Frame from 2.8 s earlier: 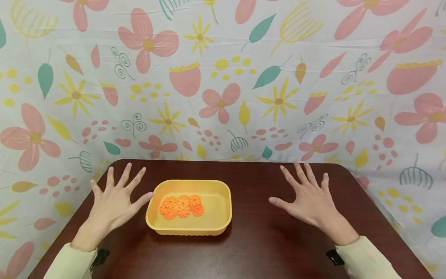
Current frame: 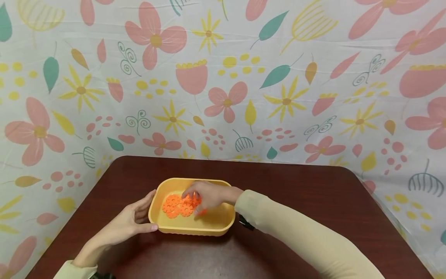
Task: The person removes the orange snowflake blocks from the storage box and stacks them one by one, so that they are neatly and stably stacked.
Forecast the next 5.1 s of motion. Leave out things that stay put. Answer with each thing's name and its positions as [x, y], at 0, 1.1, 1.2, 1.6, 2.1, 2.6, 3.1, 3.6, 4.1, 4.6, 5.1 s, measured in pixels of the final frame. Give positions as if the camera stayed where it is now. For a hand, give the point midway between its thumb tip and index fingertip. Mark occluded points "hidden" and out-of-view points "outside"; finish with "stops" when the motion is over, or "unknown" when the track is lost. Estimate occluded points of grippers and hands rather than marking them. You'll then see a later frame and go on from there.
orange snowflake block: [186, 210] [186, 211] [186, 211] [186, 211] [185, 212] [185, 208] [188, 204] [201, 190] [226, 178] [250, 180] [263, 191]
right hand: [195, 208] [194, 212] [194, 213] [194, 213] [193, 213] [193, 209] [195, 205] [206, 190] [233, 178] [257, 181] [271, 192]

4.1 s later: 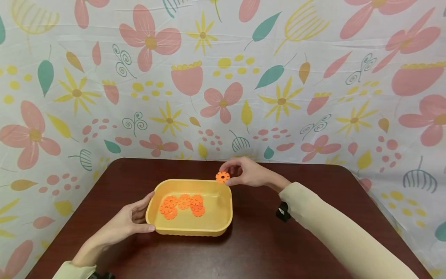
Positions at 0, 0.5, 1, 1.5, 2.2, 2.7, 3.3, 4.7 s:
orange snowflake block: [223, 177] [247, 179] [260, 190] [261, 199] [261, 202] stops
right hand: [230, 178] [254, 181] [267, 192] [268, 199] [268, 203] [269, 203] [270, 203] [256, 190]

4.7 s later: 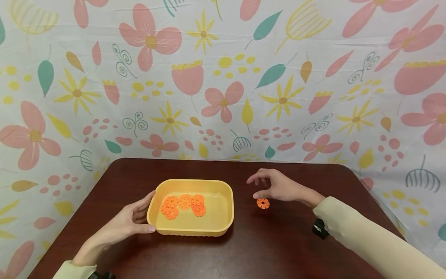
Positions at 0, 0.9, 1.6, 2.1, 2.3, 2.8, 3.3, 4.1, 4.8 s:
orange snowflake block: [185, 203] [185, 203] [185, 203] [185, 203] [185, 203] [185, 203] [185, 203] [185, 204] [188, 214]
right hand: [257, 190] [213, 199] [202, 208] [200, 210] [201, 211] [200, 208] [194, 206] [193, 207] [195, 216]

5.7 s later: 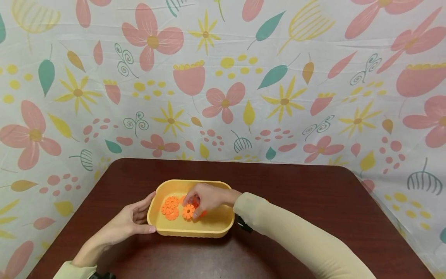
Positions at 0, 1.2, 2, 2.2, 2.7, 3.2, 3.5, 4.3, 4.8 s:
orange snowflake block: [189, 212] [210, 192] [254, 191] [263, 195] [269, 202] [266, 204] stops
right hand: [195, 213] [217, 193] [261, 192] [270, 196] [275, 202] [273, 205] stops

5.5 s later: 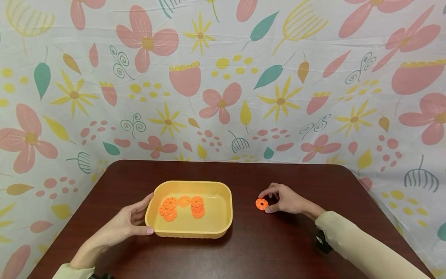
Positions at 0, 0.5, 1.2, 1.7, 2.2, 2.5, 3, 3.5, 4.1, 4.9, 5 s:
right hand: [269, 204] [269, 205] [269, 200] [253, 193] [229, 196] [216, 201] [205, 208] [203, 210] [199, 209] [191, 206] [190, 205]

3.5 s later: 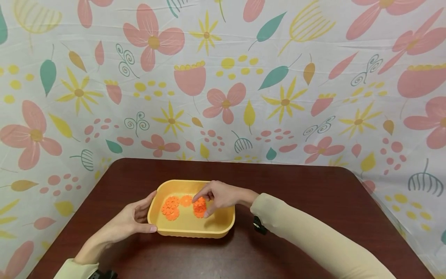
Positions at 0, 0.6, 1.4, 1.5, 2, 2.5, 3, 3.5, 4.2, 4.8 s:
orange snowflake block: [186, 201] [186, 201] [186, 201] [186, 201] [186, 202] [186, 206] [188, 209] [188, 213] [186, 214] [186, 209]
right hand: [205, 210] [202, 209] [194, 206] [193, 205] [194, 210] [195, 209] [195, 211] [195, 214] [193, 215] [195, 210]

